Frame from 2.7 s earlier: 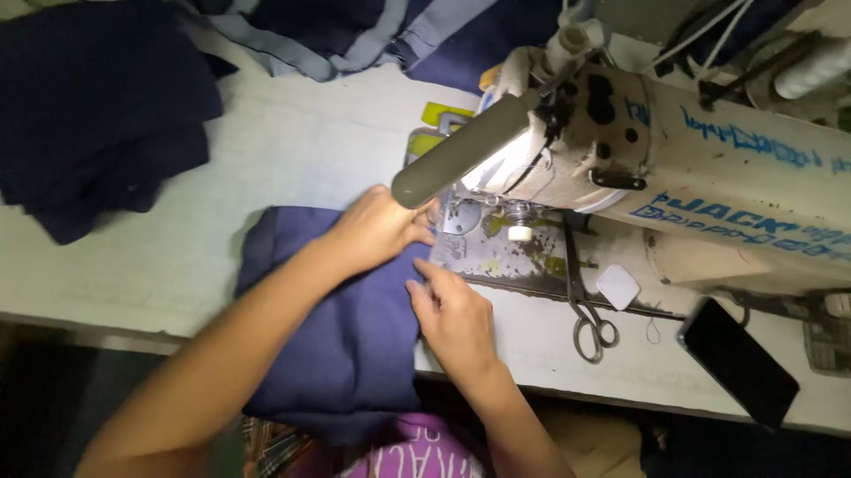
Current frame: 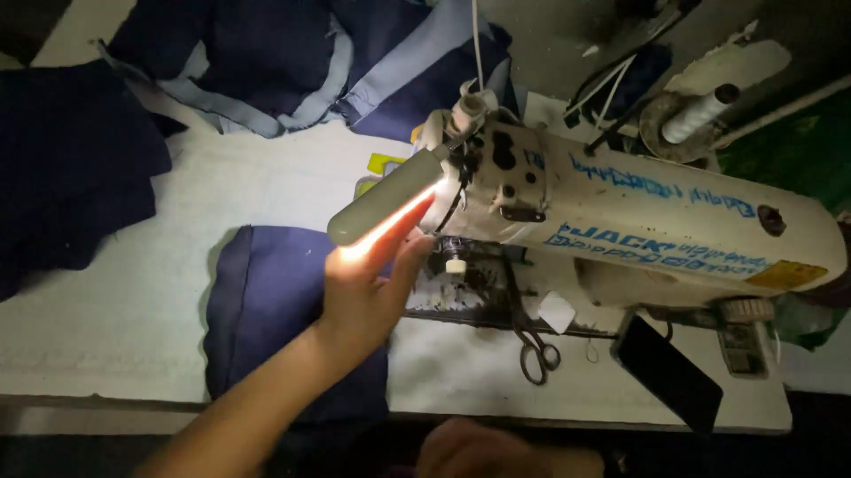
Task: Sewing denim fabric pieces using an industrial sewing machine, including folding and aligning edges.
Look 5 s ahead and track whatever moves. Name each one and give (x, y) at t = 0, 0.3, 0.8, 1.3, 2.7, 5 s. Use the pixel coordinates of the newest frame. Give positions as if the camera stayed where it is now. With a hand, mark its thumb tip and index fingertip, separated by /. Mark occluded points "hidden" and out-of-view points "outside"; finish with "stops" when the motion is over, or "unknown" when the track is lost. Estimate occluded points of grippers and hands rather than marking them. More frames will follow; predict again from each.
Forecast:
metal scissors: (524, 328) (524, 328) (524, 328) (524, 328) (496, 298) (509, 304)
left hand: (426, 245)/(425, 200) (461, 217)/(459, 207) (399, 316)/(406, 320) (436, 256)/(441, 274) (373, 285)/(372, 288) (388, 252)/(380, 262)
right hand: outside (510, 442)/(478, 432) (444, 286)/(417, 283) (382, 363)/(358, 366) (481, 295)/(489, 286) unknown

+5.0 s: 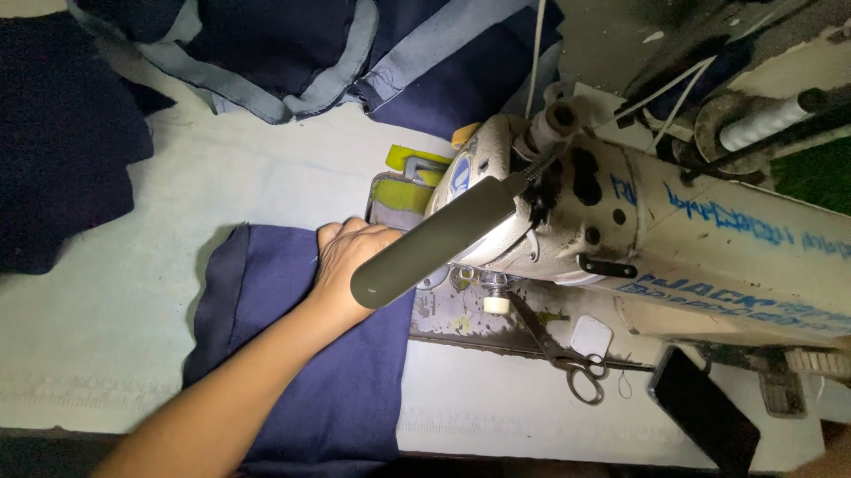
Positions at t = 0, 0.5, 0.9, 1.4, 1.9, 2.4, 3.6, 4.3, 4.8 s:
left hand: (406, 264)/(395, 274) (407, 263)/(398, 271) (403, 269)/(399, 279) (412, 270)/(404, 279) (418, 269)/(407, 274) (420, 272)/(407, 279) (391, 224)/(404, 230) (408, 274)/(396, 283) (403, 269)/(408, 251)

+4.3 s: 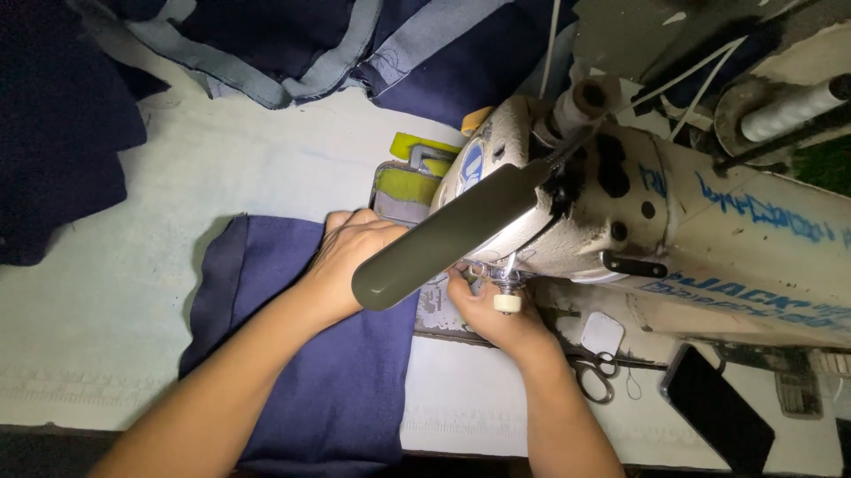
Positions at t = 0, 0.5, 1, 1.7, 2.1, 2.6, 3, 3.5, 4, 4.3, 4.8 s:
metal scissors: (574, 356) (574, 356) (574, 356) (574, 356) (574, 356) (555, 332) (532, 373) (565, 410) (593, 368) (610, 343) (610, 343)
left hand: (411, 262)/(398, 272) (406, 258)/(411, 238) (410, 243)/(398, 260) (426, 354)/(422, 352) (499, 379)/(522, 360) (400, 315)/(399, 325) (412, 309)/(412, 303) (429, 301)/(409, 306) (430, 248)/(416, 242) (424, 253)/(414, 246) (409, 262)/(404, 259)
right hand: (441, 273)/(463, 280) (446, 267)/(469, 268) (480, 262)/(491, 247) (456, 302)/(455, 270) (516, 384)/(513, 398) (541, 336)/(555, 316) (484, 356)/(483, 345) (469, 318)/(472, 314) (558, 262)/(563, 271) (518, 287)/(525, 289) (524, 286)/(530, 301)

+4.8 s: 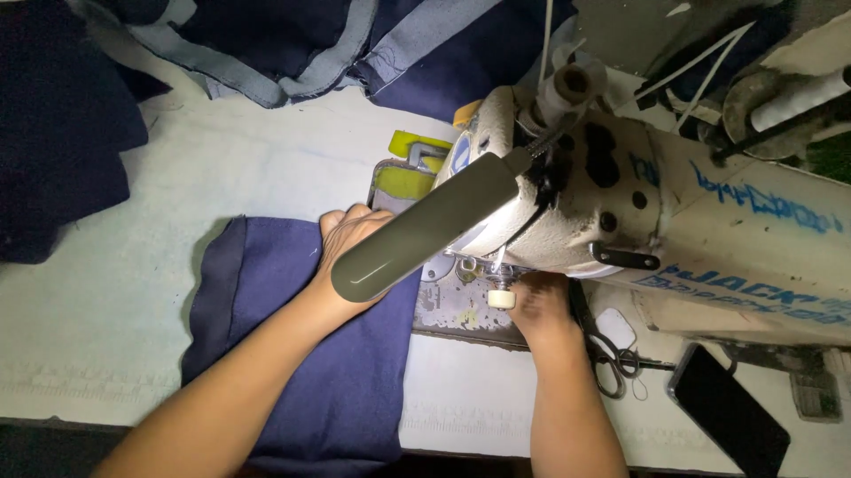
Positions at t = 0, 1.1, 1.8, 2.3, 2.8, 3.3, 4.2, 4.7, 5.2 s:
navy denim pouch piece: (303, 343) (303, 343) (303, 343) (303, 343) (303, 343) (308, 335) (320, 352) (324, 339) (303, 363)
left hand: (398, 260)/(392, 258) (403, 262)/(397, 264) (407, 251)/(399, 265) (392, 199)/(400, 224) (388, 210)/(400, 209) (372, 314)/(391, 322) (363, 282)/(386, 266) (184, 457)/outside (147, 396)/(137, 359)
right hand: (519, 285)/(525, 300) (517, 296)/(521, 296) (502, 294)/(495, 298) (527, 284)/(535, 286) (527, 275)/(532, 275) (446, 385)/(421, 367) (437, 403)/(408, 402) (424, 425)/(384, 410) outside

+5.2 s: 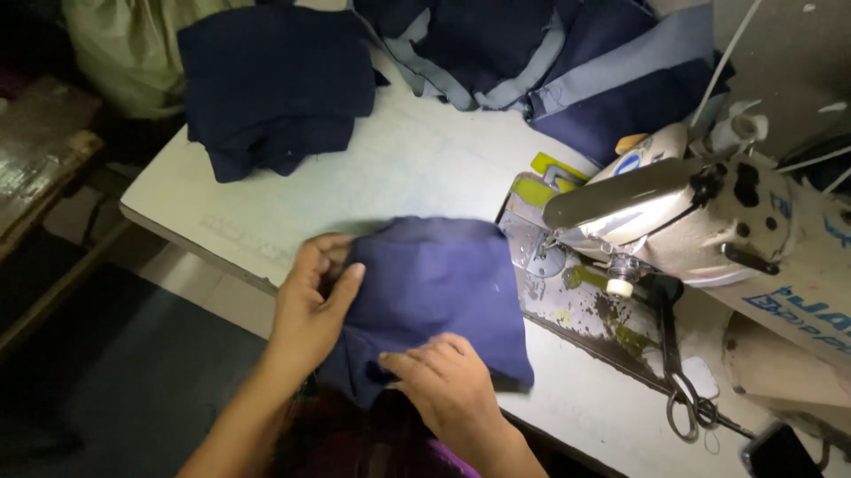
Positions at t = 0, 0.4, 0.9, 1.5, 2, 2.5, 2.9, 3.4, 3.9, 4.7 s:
navy denim pouch piece: (428, 303) (449, 318) (455, 316) (438, 326) (448, 317) (453, 369) (473, 363) (469, 352) (454, 342) (461, 338)
left hand: (356, 270)/(353, 246) (403, 307)/(427, 281) (407, 304)/(435, 285) (379, 282)/(386, 273) (362, 274)/(367, 261) (417, 319)/(432, 289) (491, 329)/(504, 327) (462, 284)/(470, 279) (442, 261)/(453, 225) (522, 284)/(547, 280)
right hand: (393, 374)/(385, 358) (457, 312)/(454, 312) (451, 311)/(454, 311) (516, 384)/(522, 372) (553, 358)/(569, 368) (554, 346)/(553, 338) (543, 331)/(555, 331) (563, 406)/(541, 330) (527, 293)/(545, 270) (528, 312)/(530, 300)

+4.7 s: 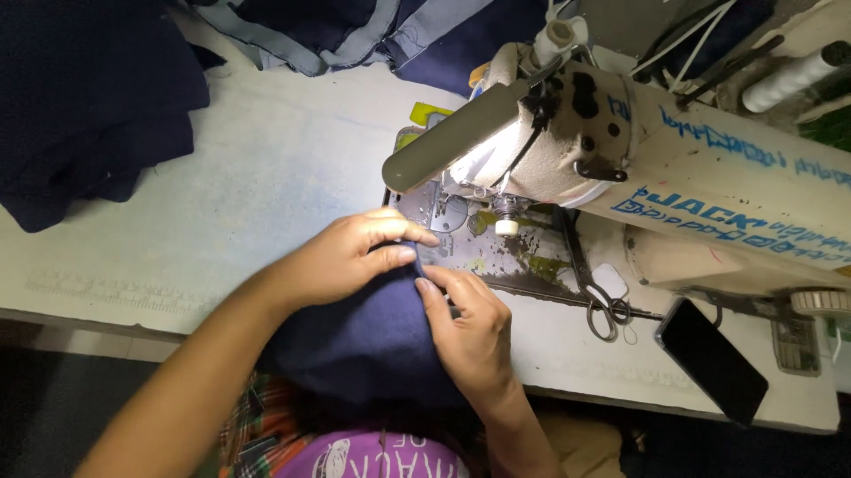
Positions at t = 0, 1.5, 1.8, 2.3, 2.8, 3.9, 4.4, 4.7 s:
navy denim pouch piece: (362, 332) (345, 289) (347, 277) (352, 263) (354, 260) (360, 248) (344, 241) (337, 257)
left hand: (410, 258)/(437, 245) (427, 258)/(438, 222) (431, 246)/(439, 211) (430, 229)/(431, 206) (395, 287)/(430, 269) (412, 323)/(412, 242) (353, 234)/(339, 203) (299, 205)/(288, 198)
right hand: (425, 284)/(423, 271) (484, 230)/(456, 221) (492, 222)/(482, 219) (484, 254)/(469, 246) (442, 337)/(439, 325) (447, 297)/(446, 292) (440, 317)/(426, 316) (439, 325)/(417, 335)

